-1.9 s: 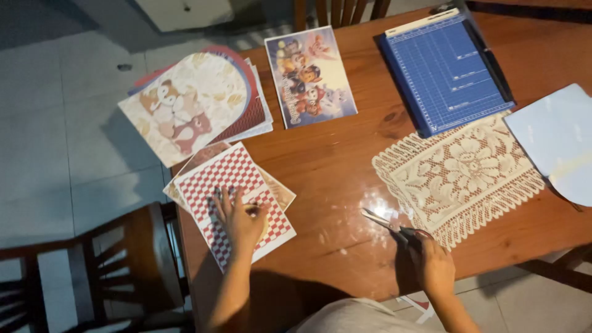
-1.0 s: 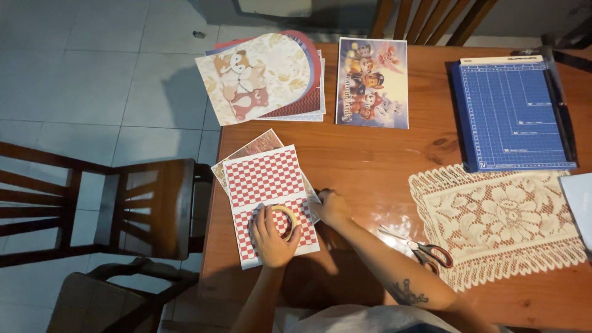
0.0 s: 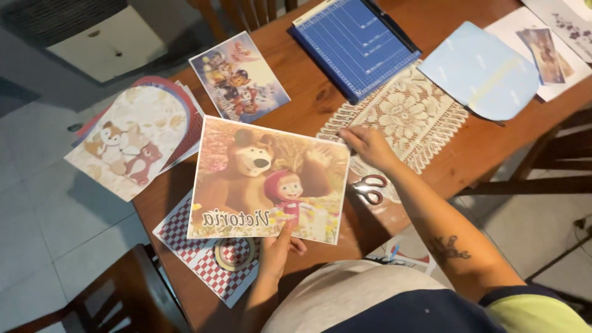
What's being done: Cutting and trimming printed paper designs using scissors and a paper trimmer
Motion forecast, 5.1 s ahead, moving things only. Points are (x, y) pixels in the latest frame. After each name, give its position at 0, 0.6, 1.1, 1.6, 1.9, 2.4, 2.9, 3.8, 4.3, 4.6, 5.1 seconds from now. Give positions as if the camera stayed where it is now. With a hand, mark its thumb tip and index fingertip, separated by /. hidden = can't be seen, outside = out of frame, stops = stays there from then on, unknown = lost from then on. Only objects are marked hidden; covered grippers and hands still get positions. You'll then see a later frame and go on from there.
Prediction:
red and black scissors: (356, 188) (357, 189) (426, 221) outside outside outside outside outside outside outside outside
Masha and the Bear print: (270, 180) (204, 196) (262, 177) (476, 245) (489, 260) (481, 279) (534, 326) outside outside (447, 267) (473, 291)
left hand: (292, 223)/(294, 215) (266, 222)/(273, 219) (354, 224)/(368, 247) (532, 326)/outside outside outside outside outside outside outside outside
right hand: (341, 133)/(345, 147) (376, 204)/(373, 186) (408, 236)/(418, 239) outside outside outside outside outside outside outside outside

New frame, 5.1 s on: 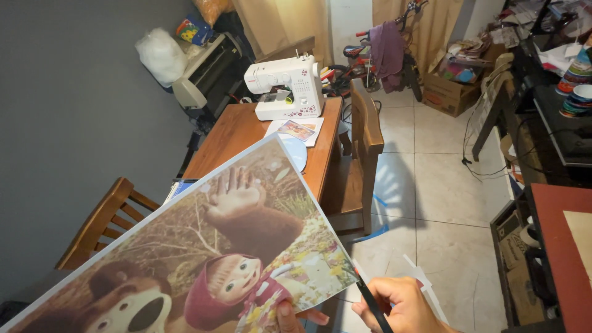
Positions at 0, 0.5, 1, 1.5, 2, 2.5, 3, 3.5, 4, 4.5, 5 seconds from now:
red and black scissors: (360, 280) (366, 283) (365, 281) (366, 276) (371, 275) (369, 261) (385, 252) (455, 144) (396, 141) (387, 205) (382, 216)
Masha and the Bear print: (185, 291) (195, 294) (197, 295) (209, 291) (218, 291) (223, 279) (238, 271) (289, 237) (298, 234) (273, 213) (259, 237)
left hand: (325, 320)/(290, 304) (231, 273)/(256, 270) (236, 275)/(275, 290) (263, 285)/(270, 274) (259, 266)/(271, 262) (258, 265)/(269, 258) (272, 261)/(285, 274) (304, 290)/(307, 277) (245, 304)/(282, 284) (309, 256)/(321, 249) (301, 255)/(317, 256)
right hand: (354, 304)/(377, 314) (359, 305)/(380, 311) (365, 307)/(380, 306) (344, 306)/(362, 302) (356, 297)/(359, 294) (348, 278)/(363, 279) (359, 266)/(368, 265) (410, 179)/(403, 170) (364, 181)/(373, 185) (347, 226)/(344, 224) (346, 239)/(344, 238)

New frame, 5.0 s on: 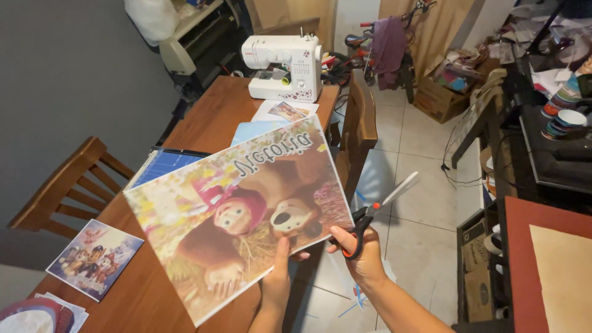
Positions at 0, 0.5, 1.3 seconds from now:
red and black scissors: (371, 211) (339, 259) (341, 262)
Masha and the Bear print: (242, 217) (160, 232) (162, 231)
left hand: (284, 241)/(299, 243) (239, 250)/(262, 263) (241, 261)/(248, 260)
right hand: (332, 230)/(330, 228) (335, 296)/(335, 289) (335, 303)/(339, 295)

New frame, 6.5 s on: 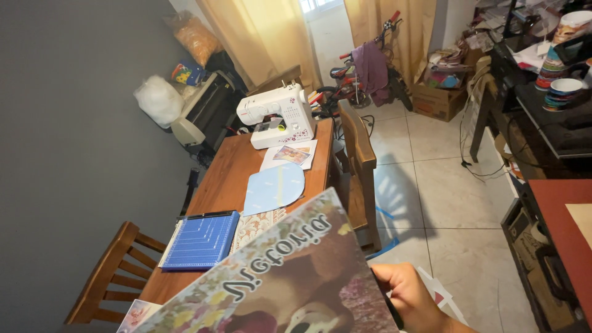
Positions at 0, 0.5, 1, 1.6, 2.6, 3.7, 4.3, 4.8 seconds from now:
red and black scissors: (383, 293) (386, 288) (399, 227) (336, 240) (342, 286) (302, 196) (300, 177) (302, 175)
Masha and the Bear print: hidden hidden (288, 304) (279, 294) outside outside stops
right hand: (353, 299)/(348, 294) (354, 298)/(356, 294) (378, 232)/(378, 254) (328, 269)/(329, 262) (337, 305)/(341, 301) (311, 203)/(314, 195) (299, 178)/(301, 175) (227, 217)/(225, 212)

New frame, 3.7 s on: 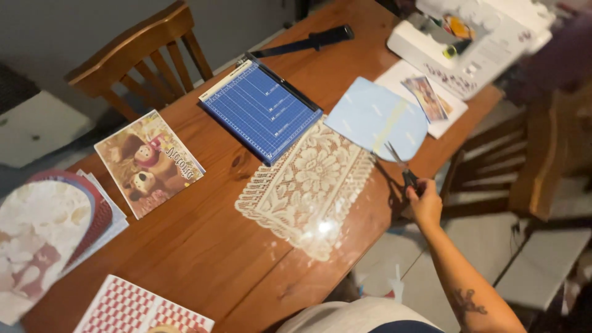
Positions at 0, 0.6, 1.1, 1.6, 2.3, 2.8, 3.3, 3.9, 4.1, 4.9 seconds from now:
red and black scissors: (403, 168) (407, 136) stops
masking tape roll: (165, 330) (165, 330) (165, 330) (165, 330) (219, 296) outside outside stops
stack of red checkered sheets: (143, 316) (143, 316) (143, 316) (143, 316) (143, 316) (201, 303) (193, 296) stops
blue paper trimmer: (261, 109) (261, 109) (263, 116) (277, 147) (284, 172) stops
right hand: (409, 189)/(419, 183) (408, 138)/(412, 135) (299, 108)/(299, 98) (316, 140)/(317, 129) (259, 276)/(252, 250) (246, 274)/(247, 255) (234, 280)/(228, 264) (240, 284)/(230, 267) (238, 280)/(229, 266) (236, 278)/(230, 267)

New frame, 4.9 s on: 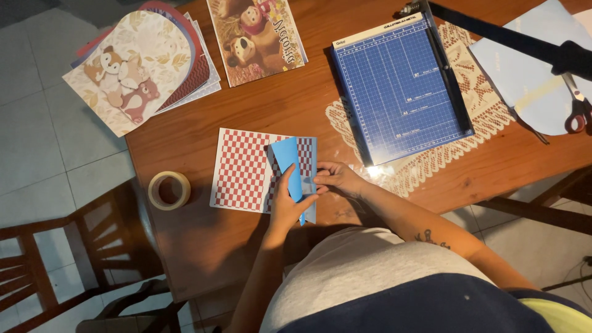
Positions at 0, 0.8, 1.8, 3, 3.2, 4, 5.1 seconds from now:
stack of red checkered sheets: (264, 175) (263, 174) (263, 174) (281, 172) (288, 168) (401, 166) (390, 121)
left hand: (317, 196)/(294, 164) (313, 190)/(290, 163) (311, 187)/(292, 162) (247, 197)/(231, 191) (261, 197)/(257, 193) (365, 166)/(365, 166) (352, 130)/(349, 135)
right hand: (311, 181)/(308, 168) (309, 183)/(305, 166) (309, 182)/(305, 168) (332, 152)/(326, 146) (335, 156)/(330, 153) (441, 150)/(444, 152) (461, 112)/(458, 119)

